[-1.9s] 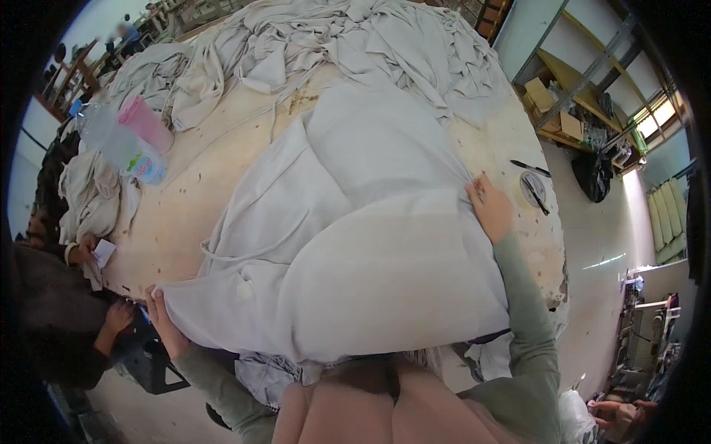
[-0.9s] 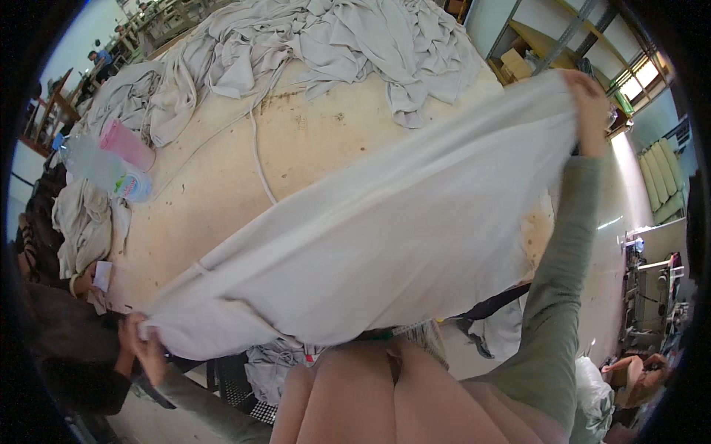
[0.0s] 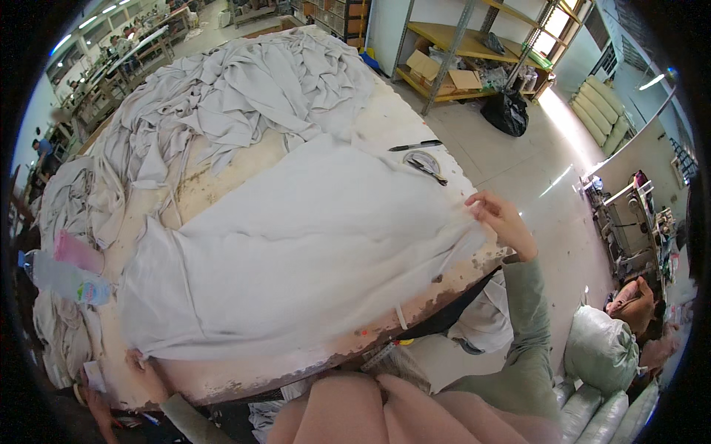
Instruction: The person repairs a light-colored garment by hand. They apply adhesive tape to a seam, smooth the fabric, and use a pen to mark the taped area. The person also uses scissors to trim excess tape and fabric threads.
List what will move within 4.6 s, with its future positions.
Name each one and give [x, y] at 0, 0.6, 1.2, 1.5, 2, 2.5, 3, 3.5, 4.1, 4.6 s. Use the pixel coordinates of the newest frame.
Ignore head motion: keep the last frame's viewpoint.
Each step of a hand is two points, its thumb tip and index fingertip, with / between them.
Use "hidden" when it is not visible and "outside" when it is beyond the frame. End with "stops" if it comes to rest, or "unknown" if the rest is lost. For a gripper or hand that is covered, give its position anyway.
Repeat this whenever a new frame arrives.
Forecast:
light grey garment: [306, 255] [300, 254] [307, 266] [307, 267] [290, 269] [259, 292] [272, 275] [281, 263] [287, 269] [288, 263]
roll of masking tape: [421, 166] [421, 166] [392, 133] [382, 117] stops
black thread snips: [428, 171] [428, 171] [399, 137] [386, 123] [393, 126] stops
black pen: [416, 145] [437, 137] [399, 131] [387, 118] [400, 121] stops
left hand: [142, 355]/[141, 356] [139, 356]/[136, 356] [142, 362]/[139, 361] [138, 361]/[133, 355] [195, 380]/[194, 373] [182, 361]/[180, 356] [160, 305]/[158, 305] [181, 302]/[179, 299] [208, 378]/[194, 364] [164, 310]/[146, 289]
right hand: [475, 211]/[470, 206] [456, 150]/[453, 141] [411, 136]/[416, 142] [381, 142]/[393, 115] [455, 217]/[450, 186] [281, 313]/[274, 304] [206, 322]/[197, 304] [190, 281]/[192, 271] [192, 277]/[190, 262] [181, 250]/[176, 225]

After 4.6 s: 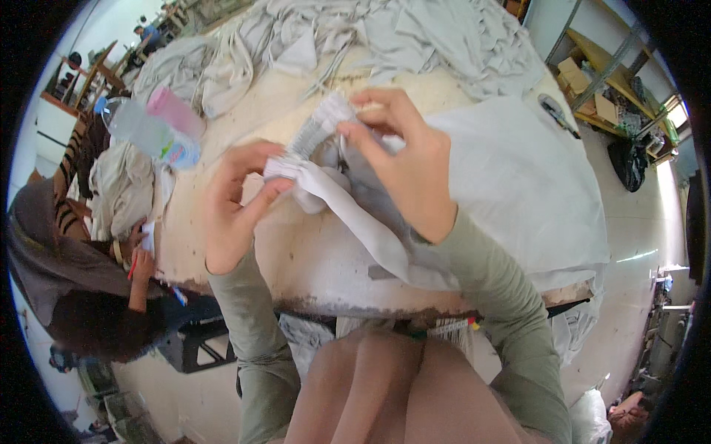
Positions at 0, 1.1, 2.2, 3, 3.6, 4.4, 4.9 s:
light grey garment: [467, 194] [493, 177] [453, 195] [446, 211] [445, 205] [436, 204] [466, 175]
left hand: [287, 187]/[274, 156] [277, 111]/[266, 72] [203, 182]/[205, 174] [192, 192]/[188, 181] [169, 222]/[165, 214] [194, 226]/[187, 210] [120, 212]/[112, 197]
right hand: [349, 130]/[357, 101] [375, 190]/[361, 166] [580, 215]/[576, 203] [584, 242]/[580, 233] [603, 303]/[603, 290] [612, 237]/[616, 221] unknown

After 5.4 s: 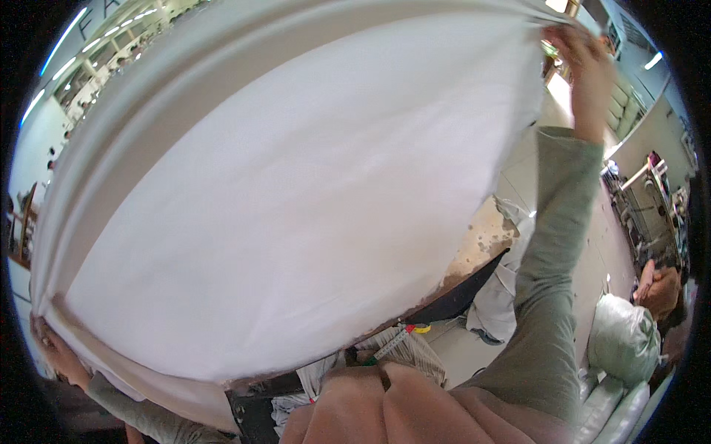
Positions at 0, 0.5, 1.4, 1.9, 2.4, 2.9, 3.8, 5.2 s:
light grey garment: [300, 200] [307, 233] [308, 246] [281, 271] [276, 284] [279, 265] [311, 246] [286, 228]
right hand: [564, 34]/[556, 22] [396, 101]/[399, 84] [382, 250]/[378, 215] [415, 232]/[406, 202] [326, 368]/[317, 354] [363, 261]/[359, 249] [425, 145]/[425, 141] [419, 138]/[426, 128]

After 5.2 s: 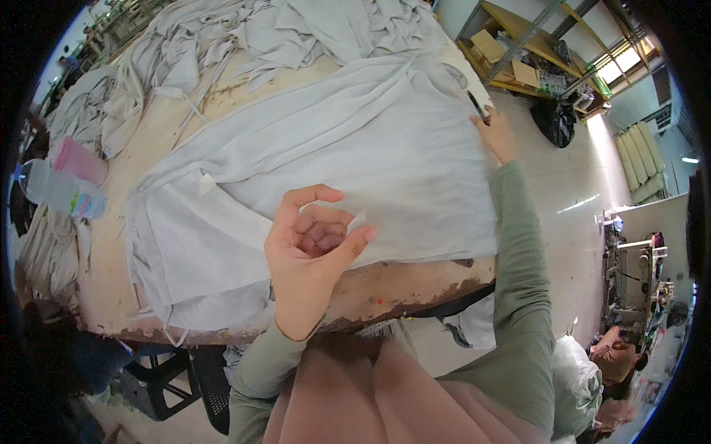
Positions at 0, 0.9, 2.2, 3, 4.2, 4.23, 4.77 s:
light grey garment: [317, 172] [317, 170] [296, 183] [307, 177] stops
black thread snips: [485, 119] [479, 108] hidden [373, 177] [378, 202] [375, 197] [365, 217]
left hand: [368, 233]/[336, 194] [329, 228]/[323, 213] [337, 217]/[334, 207] [329, 215]/[332, 214] [324, 228]/[322, 212] [322, 229]/[321, 212] [316, 227]/[317, 211]
right hand: [473, 116]/[482, 109] [476, 111]/[480, 105] [378, 179]/[370, 176] [354, 188]/[348, 196] [348, 209]/[351, 201] [351, 208]/[353, 200] [349, 230]/[352, 212]

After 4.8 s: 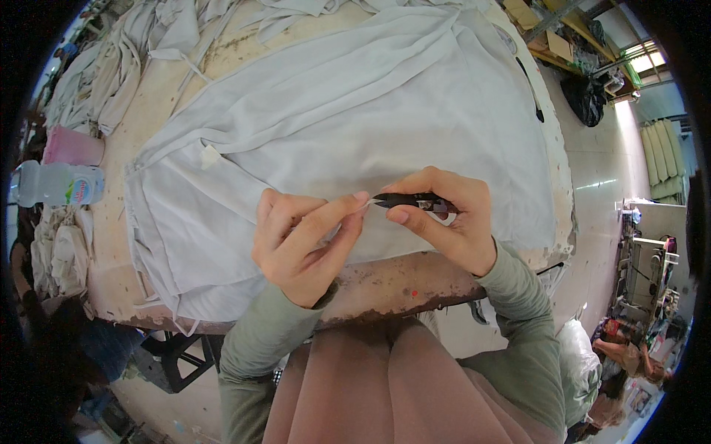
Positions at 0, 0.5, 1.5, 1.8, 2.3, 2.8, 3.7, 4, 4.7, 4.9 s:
light grey garment: [333, 150] [334, 153] [340, 153] [342, 153] [341, 155] [342, 156] [351, 143] [348, 149] [297, 161] [307, 164]
black thread snips: [411, 202] [413, 199] [409, 204] [409, 205] [416, 184] [418, 172] [408, 169] [556, 105] [548, 119] [548, 119]
left hand: [348, 210]/[352, 194] [348, 209]/[352, 195] [347, 210]/[353, 194] [349, 210]/[353, 194] [376, 209]/[376, 203] [368, 198]/[376, 195] [339, 173]/[351, 170] [239, 152]/[245, 131] [336, 230]/[334, 178] [365, 233]/[364, 187]
right hand: [391, 218]/[395, 194] [393, 213]/[397, 195] [387, 214]/[393, 200] [386, 215]/[391, 199] [390, 188]/[385, 186] [393, 174]/[388, 179] [391, 164]/[393, 158] [554, 106]/[557, 103] [432, 110]/[425, 99] [335, 157]/[335, 139]

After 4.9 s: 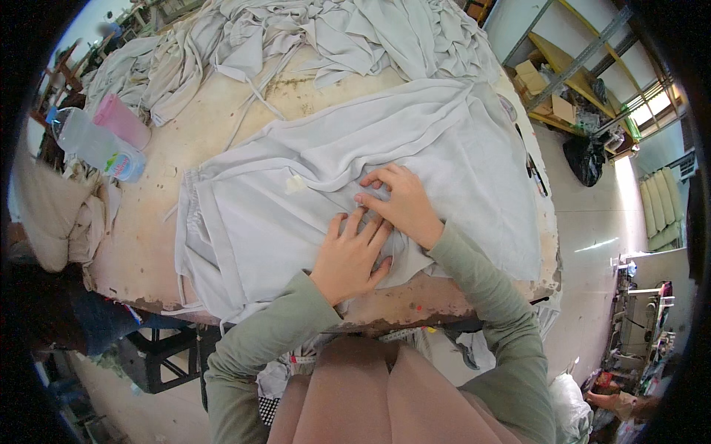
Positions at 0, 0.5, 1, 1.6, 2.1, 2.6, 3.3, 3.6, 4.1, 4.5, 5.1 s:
light grey garment: [355, 189] [373, 181] [371, 182] [384, 174] [302, 146] [359, 178] stops
roll of masking tape: [507, 109] [507, 109] [507, 109] [511, 105] [511, 105] [450, 172] [389, 245] [374, 233] [371, 246] [404, 254] [418, 303]
left hand: [383, 257]/[387, 219] [379, 192]/[381, 186] [371, 190]/[375, 190] [386, 252]/[403, 221] [285, 142]/[274, 127] [426, 186]/[427, 173] [388, 284]/[387, 251] [371, 262]/[371, 232] [398, 256]/[401, 239] [429, 263]/[427, 253] [433, 316]/[446, 320]
right hand: [367, 193]/[368, 179] [388, 193]/[391, 176] [386, 188]/[381, 186] [505, 121]/[504, 108] [514, 118]/[513, 108] [470, 155]/[444, 136] [420, 227]/[422, 215] [425, 276]/[430, 265] [422, 248]/[440, 217] [447, 268]/[452, 250] [458, 243]/[455, 237]

